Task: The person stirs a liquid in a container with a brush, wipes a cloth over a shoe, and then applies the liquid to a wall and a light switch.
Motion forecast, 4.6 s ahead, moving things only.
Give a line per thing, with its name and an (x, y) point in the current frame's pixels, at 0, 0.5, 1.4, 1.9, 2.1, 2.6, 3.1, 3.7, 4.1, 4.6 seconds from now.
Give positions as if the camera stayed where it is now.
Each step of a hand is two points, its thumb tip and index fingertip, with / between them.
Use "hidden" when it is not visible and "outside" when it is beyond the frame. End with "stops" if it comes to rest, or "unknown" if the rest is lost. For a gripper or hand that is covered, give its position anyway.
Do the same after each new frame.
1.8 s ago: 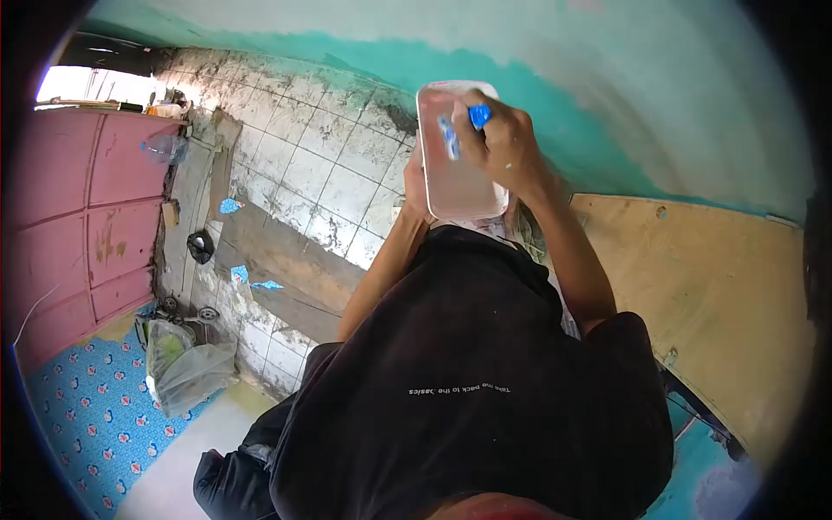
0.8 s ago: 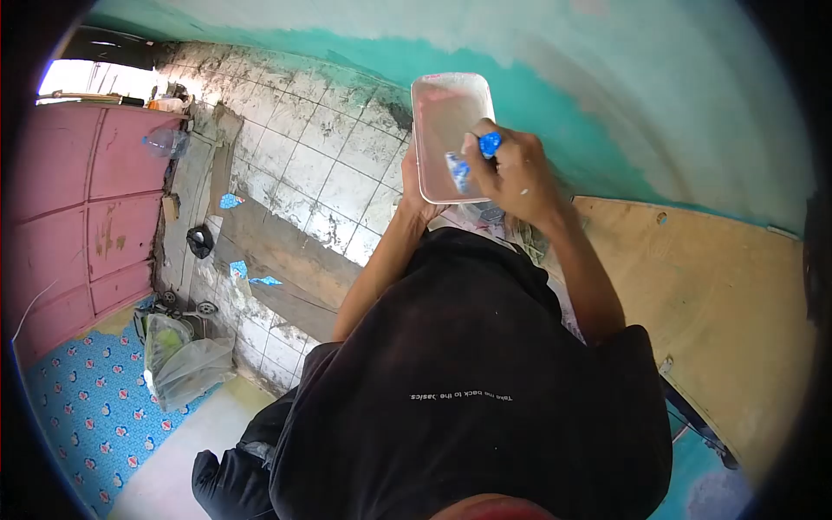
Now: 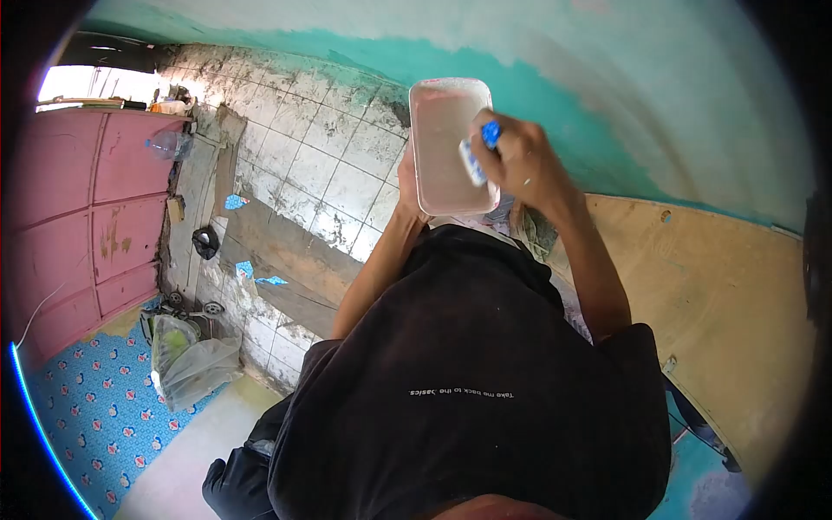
white rectangular plastic container: (452, 147) (456, 149) (460, 164) (448, 164) (452, 168) (448, 171) (444, 172) (445, 184) (439, 186) (445, 180)
blue-handled paintbrush: (481, 147) (476, 120) (478, 120) (473, 156) (449, 172) (470, 152) (463, 179) (440, 152) (437, 150) (480, 167)
left hand: (421, 136)/(449, 123) (420, 138)/(448, 124) (419, 147)/(453, 137) (411, 154)/(443, 141) (411, 158)/(439, 143) (406, 156)/(439, 145) (399, 155)/(435, 145) (399, 162)/(437, 153) (404, 171)/(433, 157) (410, 170)/(435, 157)
right hand: (472, 131)/(479, 131) (471, 107)/(480, 110) (476, 107)/(486, 110) (469, 145)/(478, 136) (442, 163)/(450, 158) (465, 140)/(476, 143) (455, 158)/(468, 159) (431, 136)/(444, 138) (429, 132)/(441, 135) (472, 150)/(480, 152)

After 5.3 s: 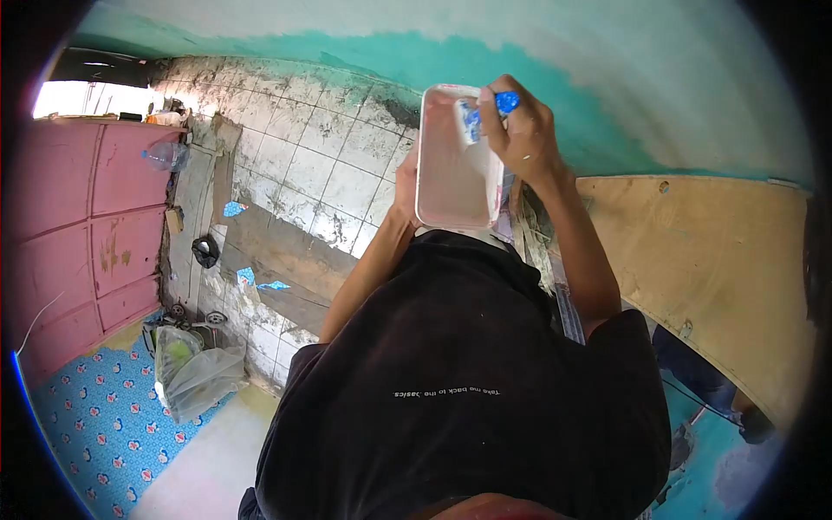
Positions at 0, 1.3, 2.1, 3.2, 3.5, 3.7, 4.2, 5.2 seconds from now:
white rectangular plastic container: (462, 159) (404, 118) (415, 117) (394, 103) (383, 88) (409, 114) (403, 105) (455, 169)
blue-handled paintbrush: (487, 112) (401, 115) (422, 63) (395, 66) (367, 87) (406, 49) (392, 63) (477, 187)
left hand: (421, 140)/(453, 134) (362, 97)/(401, 92) (376, 87)/(413, 91) (357, 81)/(389, 75) (353, 77)/(382, 66) (364, 82)/(397, 79) (362, 82)/(394, 79) (435, 137)/(460, 150)
right hand: (482, 104)/(490, 106) (392, 94)/(400, 100) (407, 48)/(416, 47) (377, 49)/(387, 52) (361, 60)/(370, 61) (390, 36)/(397, 39) (379, 51)/(387, 53) (477, 176)/(486, 171)

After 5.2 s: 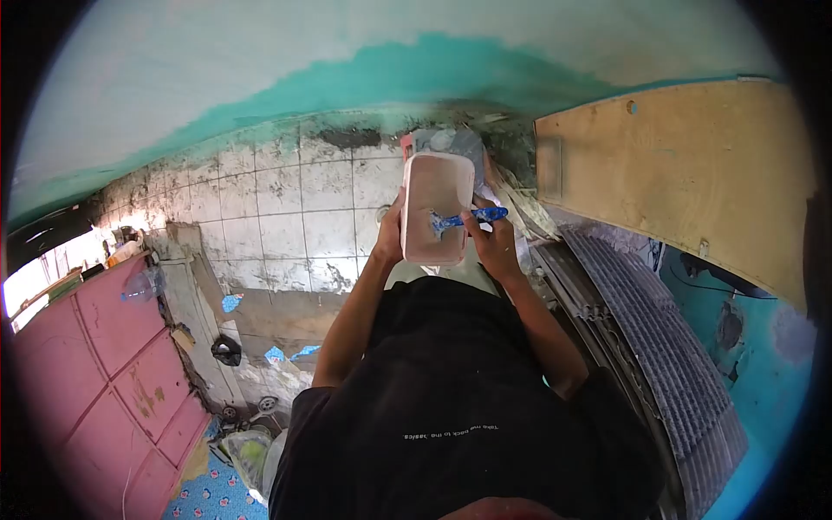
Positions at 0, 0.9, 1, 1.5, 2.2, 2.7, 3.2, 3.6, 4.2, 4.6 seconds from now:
white rectangular plastic container: (437, 209) (472, 159) (470, 156) stops
blue-handled paintbrush: (467, 218) (489, 160) stops
plastic bag of whitish paint: hidden (434, 164) (434, 164) (428, 172) (444, 188) (465, 172) (478, 163) (471, 162) (476, 154) (475, 154)
left hand: (401, 187)/(430, 184) (460, 167)/(451, 167) (454, 173)/(440, 171) (438, 181)/(418, 183) (437, 200)/(430, 188) (472, 180)/(465, 175) (481, 166)/(479, 166) (475, 164)/(474, 167) (478, 176)/(469, 169) (479, 179)/(469, 174)
right hand: (465, 214)/(469, 199) (490, 155)/(488, 153) (488, 152)/(486, 152) (483, 160)/(483, 163) (461, 185)/(456, 187) (489, 178)/(480, 180) (510, 173)/(499, 176) (494, 164)/(483, 169) (479, 151)/(471, 159) (469, 154)/(468, 158)

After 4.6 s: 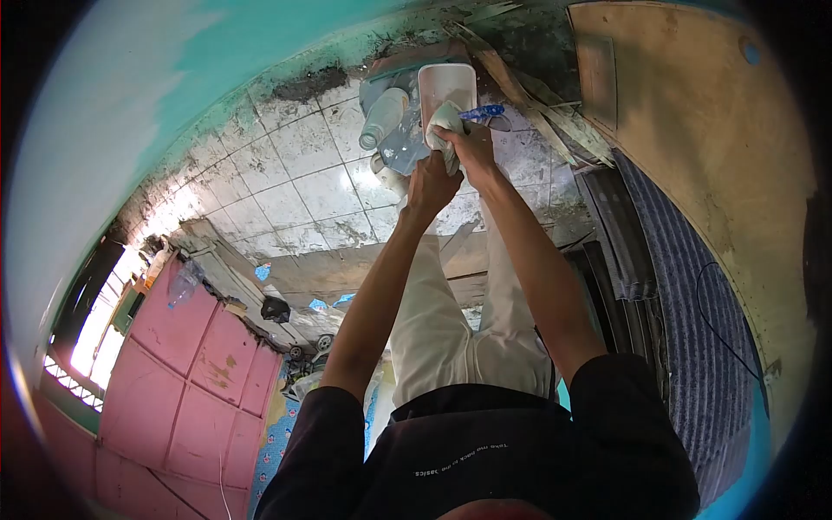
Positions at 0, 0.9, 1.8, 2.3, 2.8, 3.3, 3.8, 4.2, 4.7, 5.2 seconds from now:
plastic bag of whitish paint: (443, 131) (442, 133) (443, 134) (437, 133) (434, 133) (423, 133) (431, 133) (427, 123) (437, 128) (437, 131)
left hand: (461, 168)/(444, 159) (459, 167)/(443, 162) (451, 161)/(441, 160) (452, 158)/(436, 154) (446, 157)/(432, 151) (434, 152)/(434, 149) (441, 152)/(439, 153) (438, 138)/(437, 141) (450, 148)/(446, 153) (449, 155)/(438, 160)
right hand: (434, 129)/(440, 127) (437, 118)/(449, 126) (441, 109)/(445, 118) (435, 108)/(442, 115) (438, 107)/(440, 117) (430, 106)/(424, 111) (444, 106)/(438, 112) (431, 105)/(431, 118) (439, 108)/(435, 117) (444, 108)/(440, 117)

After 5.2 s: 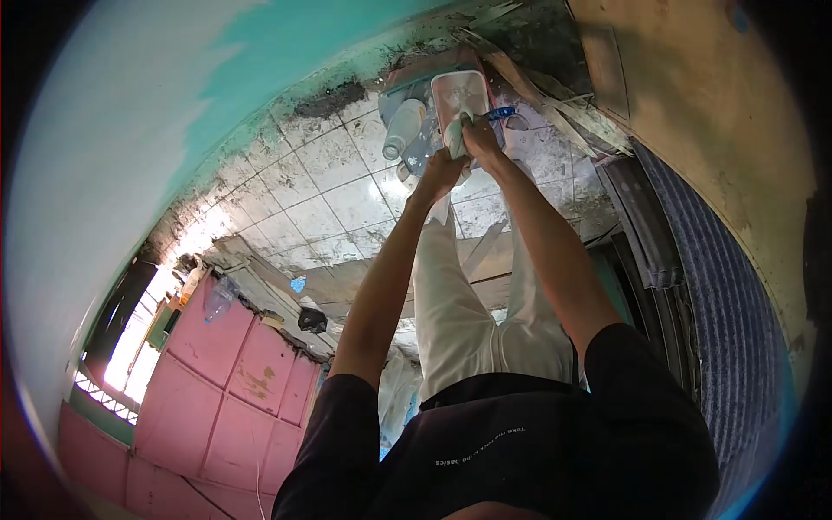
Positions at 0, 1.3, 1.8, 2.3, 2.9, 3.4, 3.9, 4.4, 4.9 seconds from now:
left hand: (469, 157)/(459, 163) (459, 158)/(459, 157) (464, 159)/(461, 159) (470, 153)/(462, 155) (472, 147)/(463, 154) (471, 150)/(465, 155) (461, 158)/(455, 151) (458, 162)/(447, 151) (459, 158)/(448, 146)
right hand: (460, 112)/(457, 122) (463, 108)/(453, 109) (463, 112)/(455, 114) (470, 107)/(460, 110) (465, 102)/(469, 109) (465, 103)/(475, 102) (463, 108)/(473, 105) (462, 108)/(475, 103) (462, 102)/(476, 94)

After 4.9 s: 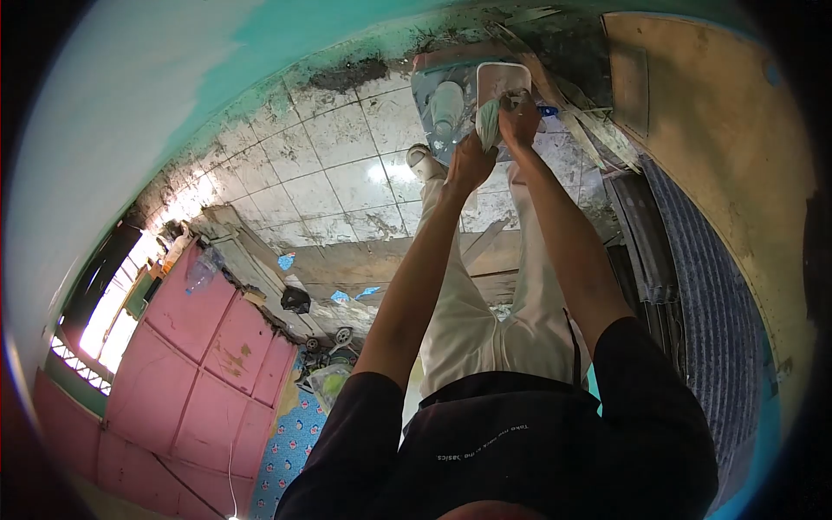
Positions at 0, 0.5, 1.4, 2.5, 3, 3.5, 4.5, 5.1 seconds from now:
white rectangular plastic container: (503, 90) (503, 90) (503, 90) (509, 113) (518, 129) (486, 397) (474, 480) (310, 435)
blue-handled paintbrush: (546, 110) (546, 110) (546, 110) (523, 97) (533, 109) (558, 387) outside (336, 497)
plastic bag of whitish paint: (487, 123) (481, 138) (424, 132) (440, 140) (440, 140) hidden hidden hidden
left hand: (493, 148)/(483, 135) (485, 169)/(469, 154) (457, 168)/(444, 148) (503, 142)/(485, 130) (490, 163)/(489, 156) (363, 444)/(468, 402) (372, 516)/(420, 510) (268, 446)/(272, 445)
right hand: (501, 94)/(515, 88) (498, 111)/(510, 104) (438, 135)/(435, 118) (529, 129)/(544, 108) (556, 152)/(559, 134) (552, 504)/(574, 502) outside (317, 516)/outside

